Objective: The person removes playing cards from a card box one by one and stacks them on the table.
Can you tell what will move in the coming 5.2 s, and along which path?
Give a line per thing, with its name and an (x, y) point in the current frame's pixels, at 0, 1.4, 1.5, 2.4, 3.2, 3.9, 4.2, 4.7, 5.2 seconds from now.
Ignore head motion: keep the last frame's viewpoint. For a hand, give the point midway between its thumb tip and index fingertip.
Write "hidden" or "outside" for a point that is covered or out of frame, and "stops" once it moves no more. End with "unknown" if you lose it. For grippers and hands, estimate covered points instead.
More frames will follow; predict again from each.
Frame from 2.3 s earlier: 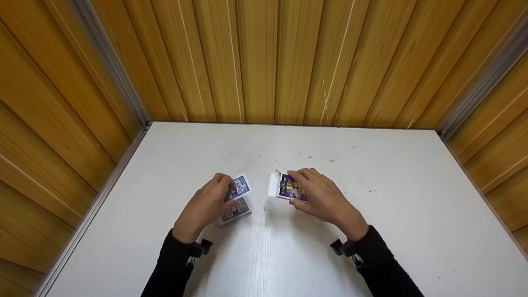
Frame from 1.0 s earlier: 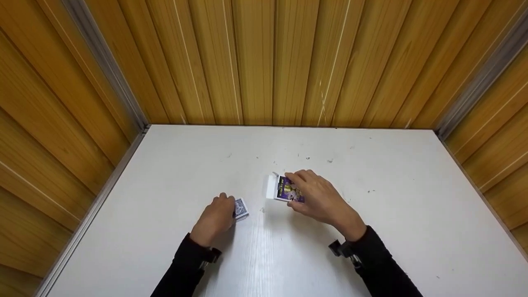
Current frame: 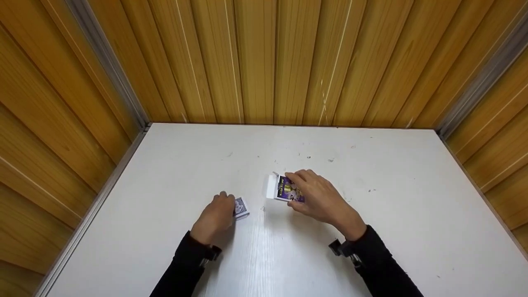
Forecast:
purple card box: (285, 188) (280, 196) (280, 196) (277, 200) (283, 192) (284, 193) (283, 193) (282, 191) hidden
blue-backed playing card: hidden hidden hidden hidden (258, 191) (259, 192) (256, 192) (243, 188) hidden
left hand: (233, 214) (268, 198) (268, 199) (265, 202) (262, 195) (264, 202) (258, 202) (246, 201) unknown
right hand: (291, 192) (282, 200) (281, 200) (279, 203) (284, 195) stops

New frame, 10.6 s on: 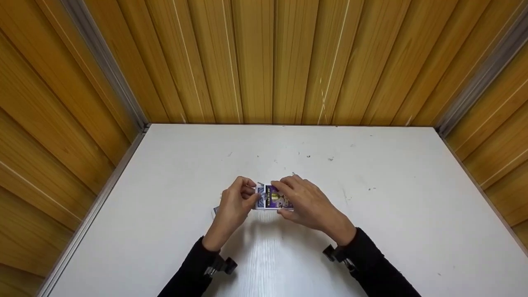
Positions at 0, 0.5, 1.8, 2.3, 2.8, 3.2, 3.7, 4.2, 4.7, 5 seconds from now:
purple card box: (277, 197) (279, 196) (283, 188) stops
blue-backed playing card: (259, 196) (258, 196) (244, 186) (234, 192) (231, 205) (231, 207) (234, 208) stops
left hand: (261, 194) (259, 195) (242, 198) (234, 206) (228, 218) (228, 220) (231, 219) (239, 213) (236, 216) (237, 217)
right hand: (279, 200) (280, 199) (287, 192) stops

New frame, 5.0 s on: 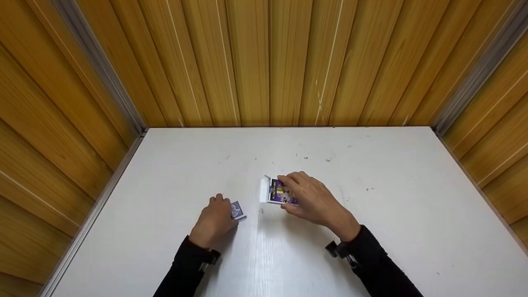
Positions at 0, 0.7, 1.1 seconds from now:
left hand: (235, 219) (237, 219) (255, 195)

